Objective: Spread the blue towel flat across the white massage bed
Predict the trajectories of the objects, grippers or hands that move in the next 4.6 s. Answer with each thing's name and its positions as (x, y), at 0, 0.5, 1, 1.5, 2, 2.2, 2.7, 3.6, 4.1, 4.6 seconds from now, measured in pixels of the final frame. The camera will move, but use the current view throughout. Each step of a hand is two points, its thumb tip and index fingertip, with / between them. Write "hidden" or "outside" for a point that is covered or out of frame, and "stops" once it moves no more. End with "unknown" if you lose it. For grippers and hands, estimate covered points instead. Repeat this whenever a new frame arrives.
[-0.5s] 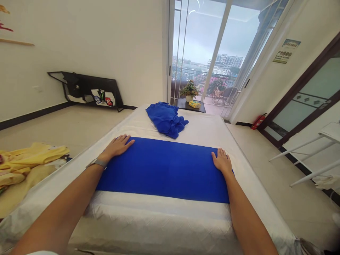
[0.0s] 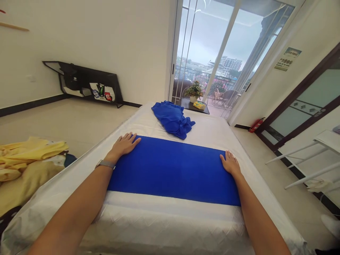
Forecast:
left hand: (140, 140)/(136, 134) (140, 140)/(136, 134) (139, 140)/(136, 134) (136, 140)/(135, 134) (136, 139)/(134, 132) (150, 140)/(148, 134) (182, 152)/(179, 143) (138, 142)/(136, 135) stops
right hand: (221, 155)/(227, 151) (213, 152)/(217, 147) (190, 152)/(194, 146) (220, 154)/(224, 151) stops

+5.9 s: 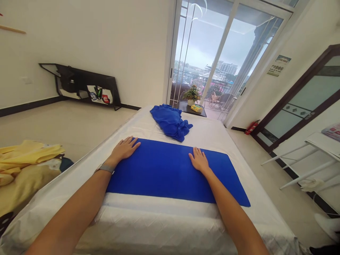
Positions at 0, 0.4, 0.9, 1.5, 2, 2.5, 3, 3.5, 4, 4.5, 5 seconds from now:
left hand: (139, 144)/(137, 138) (137, 144)/(136, 138) (140, 144)/(139, 137) (171, 155)/(168, 146) (137, 145)/(134, 138) (137, 144)/(135, 138) (139, 144)/(136, 137) (138, 144)/(136, 138) (136, 144)/(135, 138) (145, 145)/(145, 139) (179, 153)/(176, 145)

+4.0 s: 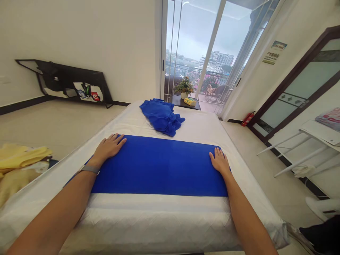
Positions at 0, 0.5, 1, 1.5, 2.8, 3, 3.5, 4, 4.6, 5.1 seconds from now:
left hand: (124, 141)/(123, 135) (133, 141)/(133, 136) (170, 148)/(167, 140) (144, 141)/(142, 134) (143, 142)/(142, 135) (142, 142)/(141, 135) (144, 142)/(143, 135) (127, 139)/(124, 133) (156, 149)/(157, 140) (176, 152)/(173, 142)

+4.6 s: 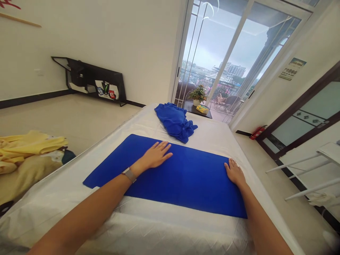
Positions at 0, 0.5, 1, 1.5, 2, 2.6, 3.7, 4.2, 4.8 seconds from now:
left hand: (170, 154)/(170, 145) (189, 161)/(185, 149) (155, 144)/(150, 136) (151, 142)/(146, 135) (150, 142)/(146, 135) (152, 141)/(150, 132) (149, 145)/(149, 137) (152, 144)/(151, 137) (185, 154)/(182, 146)
right hand: (225, 163)/(230, 159) (225, 163)/(229, 159) (225, 163)/(229, 159) (216, 157)/(217, 151) (203, 157)/(206, 152) unknown

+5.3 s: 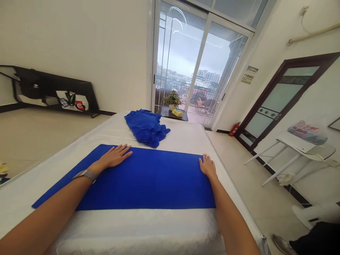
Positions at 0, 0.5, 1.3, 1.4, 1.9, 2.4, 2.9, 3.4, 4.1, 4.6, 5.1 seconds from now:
left hand: (128, 154)/(130, 147) (115, 151)/(114, 144) (114, 151)/(113, 144) (114, 150)/(112, 144) (113, 151)/(112, 144) (113, 151)/(112, 144) (112, 151)/(112, 144) (113, 150)/(110, 143) (139, 162)/(137, 152) (101, 160)/(96, 151) (100, 160)/(96, 151)
right hand: (200, 159)/(204, 155) (201, 158)/(204, 154) (181, 166)/(186, 159) (191, 166)/(196, 159) (197, 166)/(202, 160) (160, 162)/(163, 154) (198, 160)/(202, 155) unknown

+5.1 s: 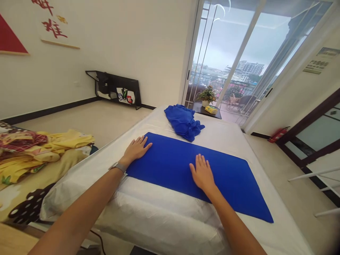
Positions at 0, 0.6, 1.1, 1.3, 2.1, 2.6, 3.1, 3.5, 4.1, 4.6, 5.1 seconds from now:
left hand: (151, 144)/(147, 137) (149, 142)/(148, 135) (190, 172)/(191, 159) (187, 176)/(188, 162) (145, 162)/(141, 150) (141, 164)/(143, 155) (135, 165)/(141, 159) (132, 166)/(139, 160) (177, 172)/(175, 159) (183, 157)/(180, 147) (160, 139)/(154, 134)
right hand: (193, 164)/(199, 156) (234, 178)/(242, 173) (239, 178)/(247, 173) (239, 178)/(246, 173) (202, 170)/(207, 162) (234, 183)/(241, 176) (246, 188)/(252, 182) stops

